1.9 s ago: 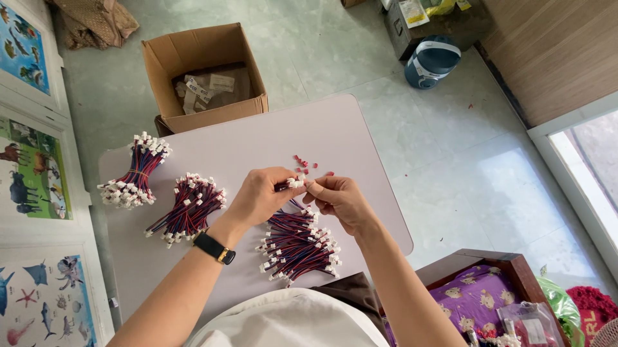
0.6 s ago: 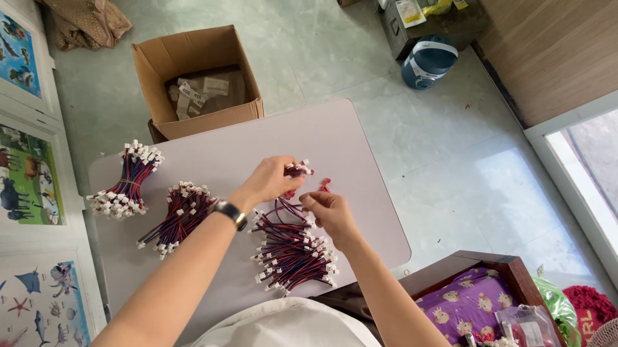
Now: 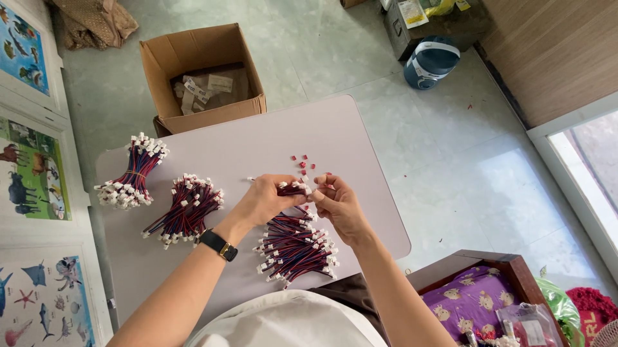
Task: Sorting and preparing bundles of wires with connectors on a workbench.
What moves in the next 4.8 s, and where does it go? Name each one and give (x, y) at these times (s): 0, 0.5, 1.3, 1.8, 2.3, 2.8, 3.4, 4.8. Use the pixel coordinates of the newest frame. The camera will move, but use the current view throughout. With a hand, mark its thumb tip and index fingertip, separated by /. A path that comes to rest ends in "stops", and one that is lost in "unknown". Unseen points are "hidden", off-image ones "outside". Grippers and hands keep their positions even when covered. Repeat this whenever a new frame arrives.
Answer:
small bunch of red and blue wires with white connectors: (293, 189) (294, 188) (282, 196) (281, 149) (292, 151) (286, 182) (287, 190) (284, 183)
single red and blue wire with white connectors: hidden hidden hidden (275, 191) (283, 189) (291, 198) hidden hidden
left hand: (306, 202)/(304, 195) (314, 199)/(306, 196) (288, 201)/(290, 198) (290, 160)/(284, 154) (299, 166)/(295, 161) (304, 189)/(296, 200) (300, 193)/(302, 190) (301, 184)/(302, 188)
right hand: (310, 190)/(317, 182) (315, 187)/(312, 194) (295, 183)/(300, 194) (300, 203)/(302, 197) (309, 192)/(311, 185) (309, 194)/(308, 189) (309, 190)/(304, 194) (306, 182)/(304, 190)

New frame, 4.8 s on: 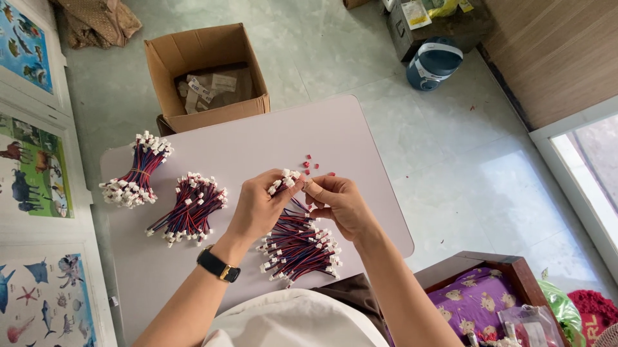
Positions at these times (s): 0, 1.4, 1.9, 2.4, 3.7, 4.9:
small bunch of red and blue wires with white connectors: (284, 181) (273, 186) (280, 154) (295, 152) (295, 144) (295, 185)
single red and blue wire with white connectors: hidden hidden hidden hidden (280, 210) (291, 203)
left hand: (301, 182)/(302, 187) (283, 196)/(279, 197) (278, 163)/(274, 167) (282, 156)/(287, 152) (294, 152)/(292, 151) (305, 194)/(301, 194)

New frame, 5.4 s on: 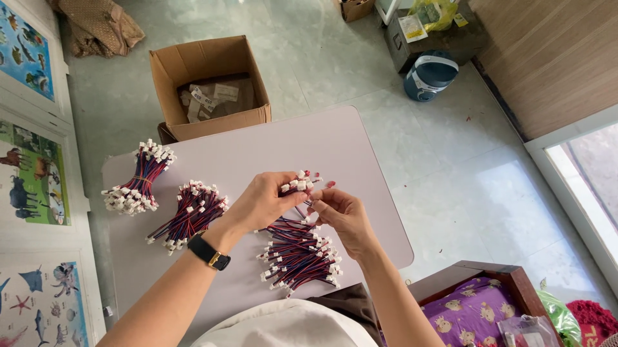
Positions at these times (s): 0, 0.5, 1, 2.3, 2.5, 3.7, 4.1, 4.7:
small bunch of red and blue wires with white connectors: (297, 184) (293, 191) (294, 194) (302, 176) (295, 180) (285, 190) (322, 167) (324, 172)
single red and blue wire with white connectors: hidden hidden hidden hidden hidden (285, 219) (288, 212) (296, 208)
left hand: (306, 197)/(298, 200) (307, 205)/(299, 207) (301, 198)/(304, 195) (305, 191)/(302, 186) (300, 197)/(298, 191) (288, 196)/(282, 194) (314, 176)/(314, 168) (317, 177)/(315, 173)
right hand: (312, 203)/(310, 195) (314, 196)/(309, 202) (312, 195)/(309, 201) (308, 217)/(309, 214) (311, 212)/(311, 211) (309, 217)/(307, 218) (306, 221)/(306, 214) (319, 197)/(315, 198)

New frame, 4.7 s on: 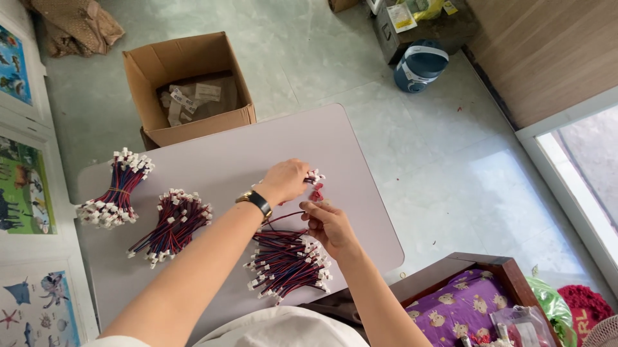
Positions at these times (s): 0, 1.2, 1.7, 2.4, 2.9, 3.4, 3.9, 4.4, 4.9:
small bunch of red and blue wires with white connectors: (312, 177) (274, 208) (276, 213) (265, 203) (289, 189) (263, 172) (282, 164) (268, 183) (282, 206)
single red and blue wire with white connectors: hidden hidden hidden hidden hidden (284, 233) (275, 235) (274, 225) (281, 214)
left hand: (305, 183)/(303, 179) (286, 223)/(286, 216) (289, 224)/(285, 227) (267, 212)/(265, 202) (283, 197)/(293, 179) (269, 184)/(262, 183) (282, 177)/(278, 171) (292, 198)/(292, 191) (294, 217)/(291, 212)
right hand: (307, 204)/(304, 204) (298, 214)/(295, 217) (297, 213)/(294, 217) (289, 217)/(284, 207) (317, 211)/(314, 197) (315, 237)/(311, 229) (309, 241)/(305, 235) (303, 210)/(299, 210) (301, 208)/(307, 197)

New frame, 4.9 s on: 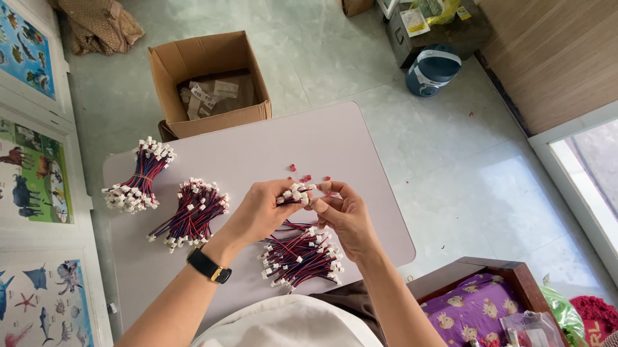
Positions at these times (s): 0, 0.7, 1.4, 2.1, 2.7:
small bunch of red and blue wires with white connectors: (294, 196) (290, 199) (287, 174) (293, 188) (299, 193)
left hand: (305, 207)/(303, 202) (308, 207)/(305, 207) (293, 187)/(290, 188) (289, 197)/(287, 187) (298, 202)/(299, 194)
right hand: (312, 199)/(318, 188) (312, 197)/(307, 199) (324, 192)/(321, 192) (325, 232)/(327, 230) (312, 201)/(308, 203)

